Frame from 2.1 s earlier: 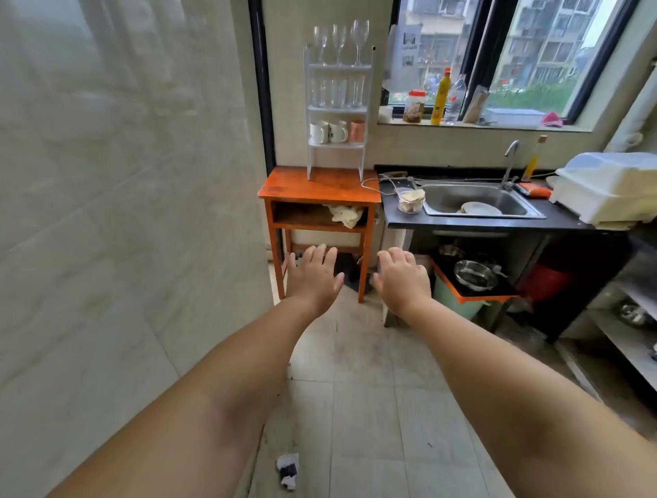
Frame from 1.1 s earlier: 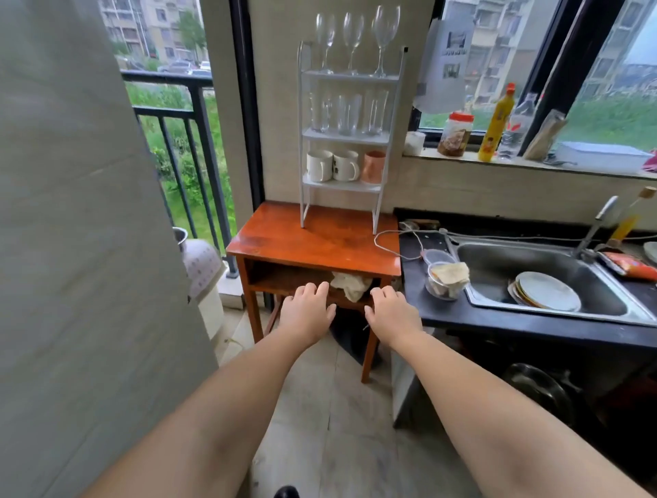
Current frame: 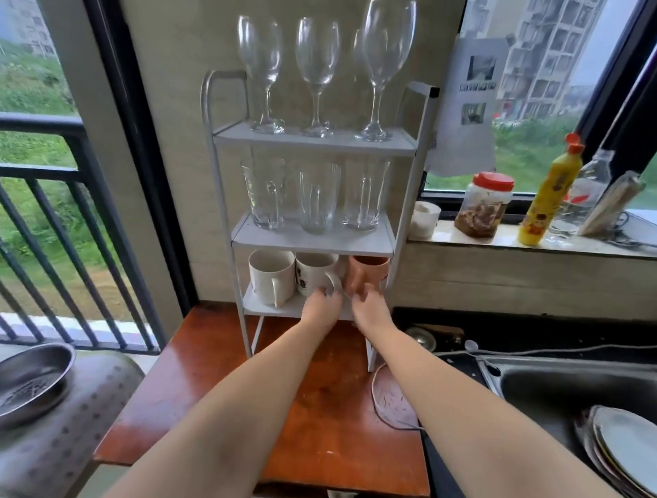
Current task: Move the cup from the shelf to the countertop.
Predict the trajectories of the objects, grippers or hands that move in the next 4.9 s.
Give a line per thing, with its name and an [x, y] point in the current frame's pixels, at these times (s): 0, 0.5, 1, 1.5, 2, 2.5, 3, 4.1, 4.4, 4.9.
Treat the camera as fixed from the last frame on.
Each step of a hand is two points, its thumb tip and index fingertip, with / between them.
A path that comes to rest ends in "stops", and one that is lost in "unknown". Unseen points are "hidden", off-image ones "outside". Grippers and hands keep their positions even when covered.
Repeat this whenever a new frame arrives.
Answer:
pink ceramic mug: [368, 273] [365, 275] [361, 279] [369, 318] outside hidden hidden hidden hidden hidden
white mug with dark print: [317, 273] [317, 272] [314, 280] [307, 319] [422, 471] outside hidden hidden hidden hidden
left hand: [336, 289]/[331, 291] [333, 276]/[343, 284] [319, 290]/[327, 301] [309, 331]/[320, 338] [417, 488]/[426, 491] outside unknown
right hand: [357, 291]/[356, 288] [353, 279]/[345, 282] [345, 295]/[338, 296] [359, 323]/[340, 341] outside unknown

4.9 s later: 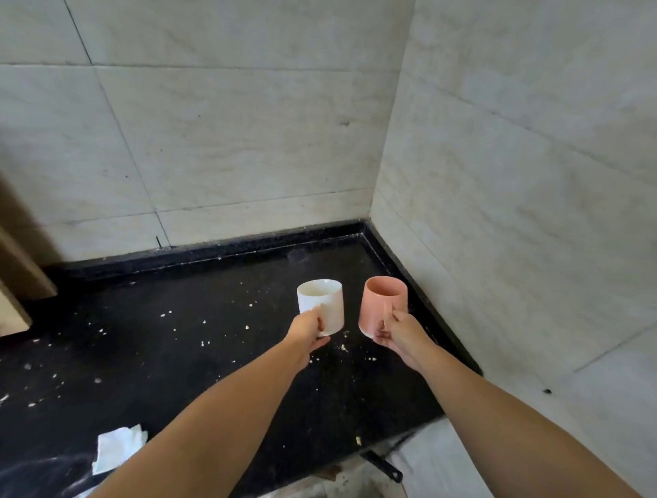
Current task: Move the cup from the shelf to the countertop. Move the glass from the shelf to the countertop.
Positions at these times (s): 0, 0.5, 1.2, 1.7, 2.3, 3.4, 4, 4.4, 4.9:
pink ceramic mug: [383, 304] [362, 247] [358, 233] stops
white mug with dark print: [320, 305] [322, 253] [327, 237] stops
left hand: [318, 317]/[327, 322] [316, 260]/[322, 268] [319, 247]/[326, 256] [311, 231]/[305, 239] [275, 235]/[260, 235] unknown
right hand: [385, 306]/[381, 311] [364, 248]/[356, 261] [356, 241]/[352, 245] [365, 229]/[368, 221] [321, 243]/[314, 229] outside unknown

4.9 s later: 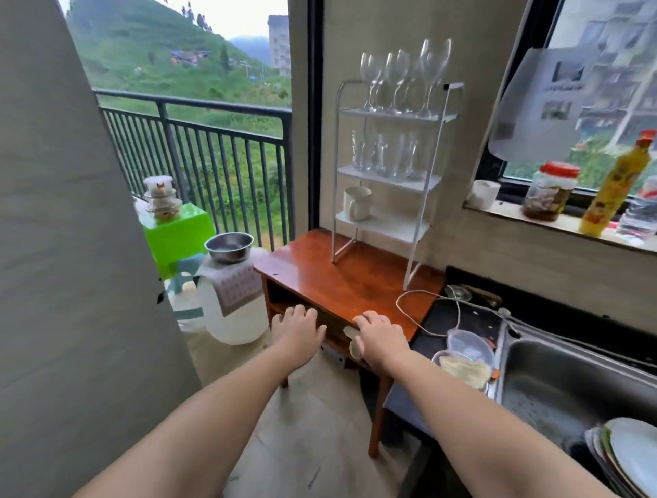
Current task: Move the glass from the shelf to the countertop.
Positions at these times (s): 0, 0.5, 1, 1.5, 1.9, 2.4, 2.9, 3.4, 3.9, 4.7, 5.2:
plain white ceramic mug: [357, 203] [357, 203] [355, 198] [356, 202] [354, 209] [336, 238] [336, 307] outside hidden hidden hidden
tall smooth glass mug: [408, 156] [408, 156] [415, 149] [412, 152] [396, 156] [370, 216] [378, 343] outside hidden hidden hidden
left hand: [323, 325]/[312, 320] [335, 236]/[329, 236] [356, 203]/[355, 209] [352, 211]/[356, 210] [348, 216]/[350, 215] [324, 246]/[328, 247] [328, 314]/[329, 312] outside unknown
right hand: [356, 335]/[355, 319] [362, 226]/[364, 219] [405, 155]/[416, 153] [411, 151]/[407, 157] [394, 152]/[389, 162] [372, 209]/[363, 220] [384, 336]/[368, 342] outside unknown

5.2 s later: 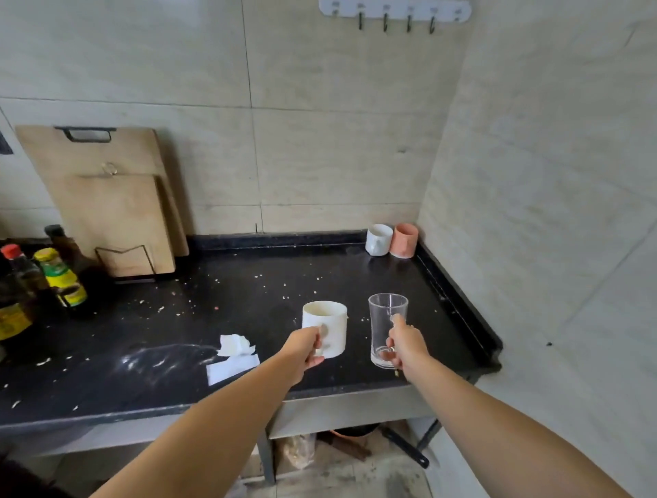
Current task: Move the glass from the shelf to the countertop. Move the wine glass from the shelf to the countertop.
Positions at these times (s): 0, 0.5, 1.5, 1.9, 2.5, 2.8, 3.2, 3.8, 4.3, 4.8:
plain white ceramic mug: [325, 328] [323, 260] [335, 239] [336, 238] [336, 239] [336, 239] [336, 239] [336, 239] hidden hidden
tall smooth glass mug: [388, 329] [367, 266] [359, 234] [360, 235] [358, 238] [358, 238] [358, 238] [358, 238] hidden hidden
left hand: [315, 336]/[320, 338] [317, 260]/[321, 267] [329, 244]/[332, 255] [330, 246]/[335, 253] [323, 226]/[327, 227] [320, 229]/[318, 229] [303, 244]/[296, 243] [188, 377]/[176, 379] unknown
right hand: [394, 317]/[384, 336] [370, 254]/[363, 267] [359, 233]/[352, 241] [359, 236]/[350, 244] [367, 224]/[373, 225] [357, 229]/[361, 221] [333, 238]/[328, 228] [232, 327]/[216, 316] outside unknown

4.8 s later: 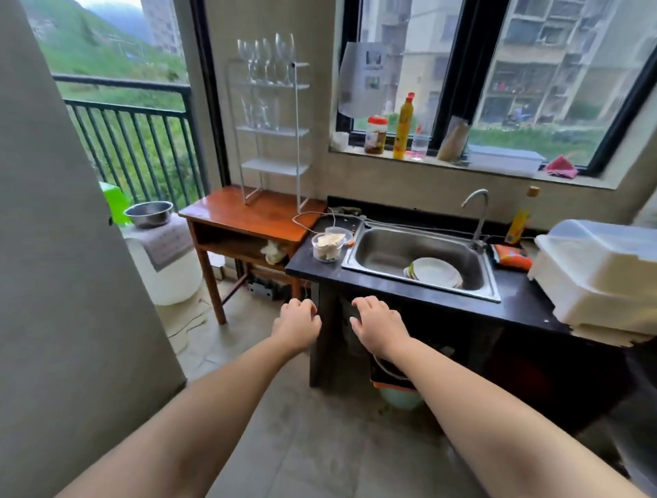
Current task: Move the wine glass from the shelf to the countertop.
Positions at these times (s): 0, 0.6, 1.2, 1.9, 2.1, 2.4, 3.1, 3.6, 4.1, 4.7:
ribbed glass mug: [266, 113] [266, 113] [266, 113] [268, 109] [268, 108] [266, 109] [261, 110] [239, 149] [275, 208] [382, 330]
patterned glass mug: [250, 111] [250, 111] [250, 111] [248, 106] [248, 103] [249, 104] [238, 109] [212, 147] [253, 197] [354, 291]
left hand: [317, 314]/[315, 312] [264, 225]/[263, 228] [231, 165]/[232, 167] [252, 119]/[247, 117] [256, 117]/[259, 117] [254, 108]/[259, 114] [241, 110]/[242, 112] [214, 147]/[222, 153] [252, 198]/[261, 206] [355, 288]/[354, 295]
right hand: [350, 317]/[353, 301] [290, 227]/[292, 220] [240, 165]/[245, 161] [263, 114]/[270, 117] [263, 110]/[263, 118] [269, 107]/[264, 114] [270, 106]/[264, 114] [252, 148]/[242, 154] [291, 212]/[278, 215] [398, 341]/[379, 342]

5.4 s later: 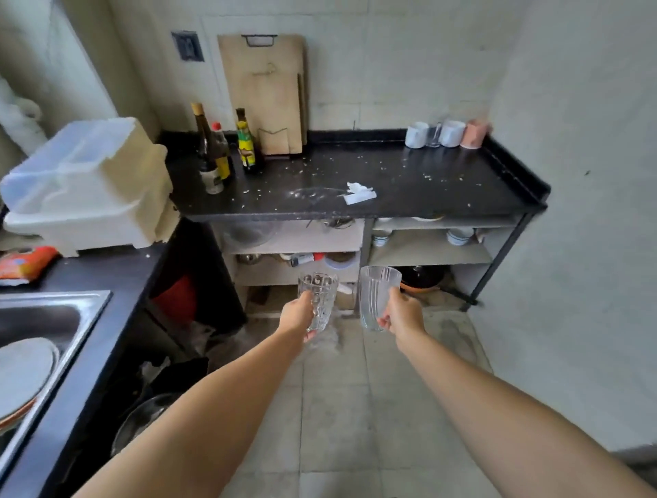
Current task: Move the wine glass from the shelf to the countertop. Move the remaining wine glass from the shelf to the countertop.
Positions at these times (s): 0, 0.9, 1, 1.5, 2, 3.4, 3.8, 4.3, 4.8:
ribbed glass mug: [379, 297] [508, 207] [509, 200] [505, 166] [494, 156] [486, 149] stops
patterned glass mug: [318, 300] [475, 197] [478, 188] [470, 155] [473, 137] stops
left hand: [310, 296]/[314, 307] [466, 199]/[469, 204] [469, 191]/[473, 195] [466, 152]/[463, 163] [466, 141]/[472, 142] [468, 144]/[469, 145] [467, 141]/[468, 146] [447, 125]/[442, 131] [393, 142]/[381, 143]
right hand: [390, 295]/[387, 309] [527, 196]/[520, 204] [527, 189]/[520, 196] [518, 153]/[513, 156] [505, 144]/[501, 148] [494, 142]/[486, 150] [494, 141]/[488, 148] [479, 113]/[481, 114] [410, 132]/[404, 126]

